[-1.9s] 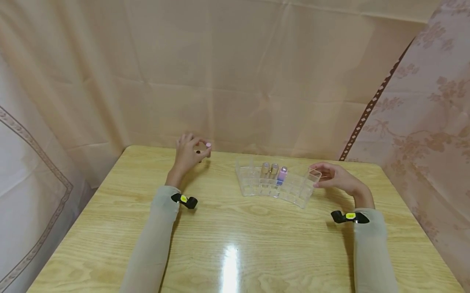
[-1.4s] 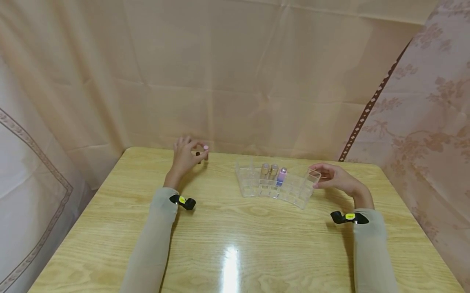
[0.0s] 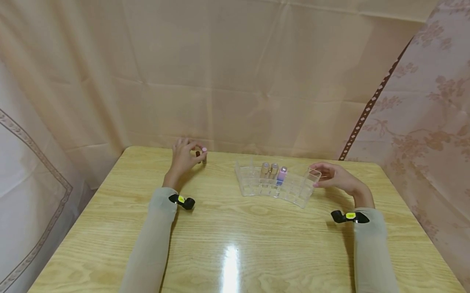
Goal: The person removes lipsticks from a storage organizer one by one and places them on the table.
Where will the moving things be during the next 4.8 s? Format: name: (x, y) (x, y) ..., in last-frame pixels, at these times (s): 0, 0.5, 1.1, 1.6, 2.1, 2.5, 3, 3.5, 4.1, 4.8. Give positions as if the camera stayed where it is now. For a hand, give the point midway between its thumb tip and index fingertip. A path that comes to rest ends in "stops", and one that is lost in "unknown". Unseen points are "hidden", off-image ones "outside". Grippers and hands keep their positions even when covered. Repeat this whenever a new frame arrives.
left hand: (205, 152) (205, 152) (205, 152) (204, 152) (204, 152) (204, 153) (204, 152) (206, 148) (221, 141) (254, 150)

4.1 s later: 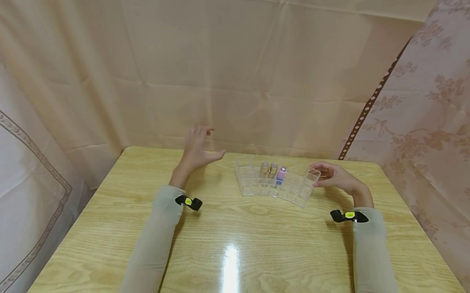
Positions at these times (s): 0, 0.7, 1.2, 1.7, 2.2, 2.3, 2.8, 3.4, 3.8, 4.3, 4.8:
left hand: (221, 141) (253, 149) (267, 159) (270, 166) (267, 167) stops

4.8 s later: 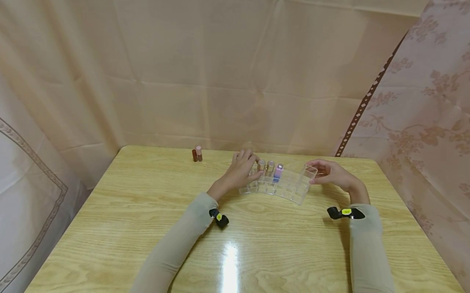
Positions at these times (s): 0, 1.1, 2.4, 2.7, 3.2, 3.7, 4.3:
gold lipstick with clear cap: (261, 168) (261, 164) (244, 145) (239, 142) (231, 136) (220, 132) (211, 129)
left hand: (262, 168) (262, 166) (246, 147) (241, 144) (233, 139) (222, 135) (214, 132)

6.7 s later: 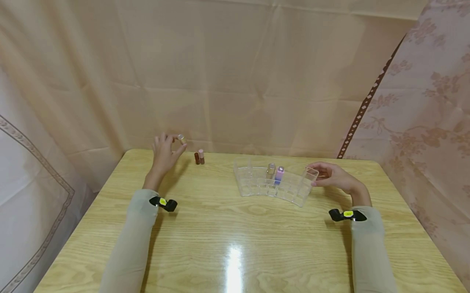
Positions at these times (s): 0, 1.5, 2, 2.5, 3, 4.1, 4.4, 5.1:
gold lipstick with clear cap: (182, 140) (188, 153) (190, 154) stops
left hand: (185, 143) (190, 154) (191, 155) (190, 155) (190, 154) (192, 154) (193, 153) (194, 146)

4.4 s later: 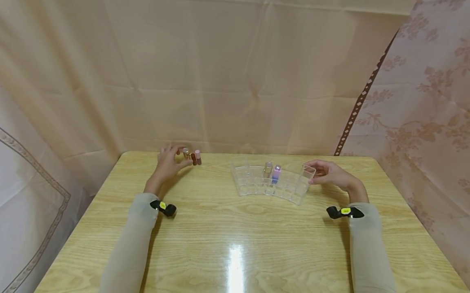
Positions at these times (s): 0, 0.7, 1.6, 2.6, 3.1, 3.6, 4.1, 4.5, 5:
left hand: (190, 154) (190, 147) (208, 140) (236, 147) (252, 153) (264, 161) (271, 165) stops

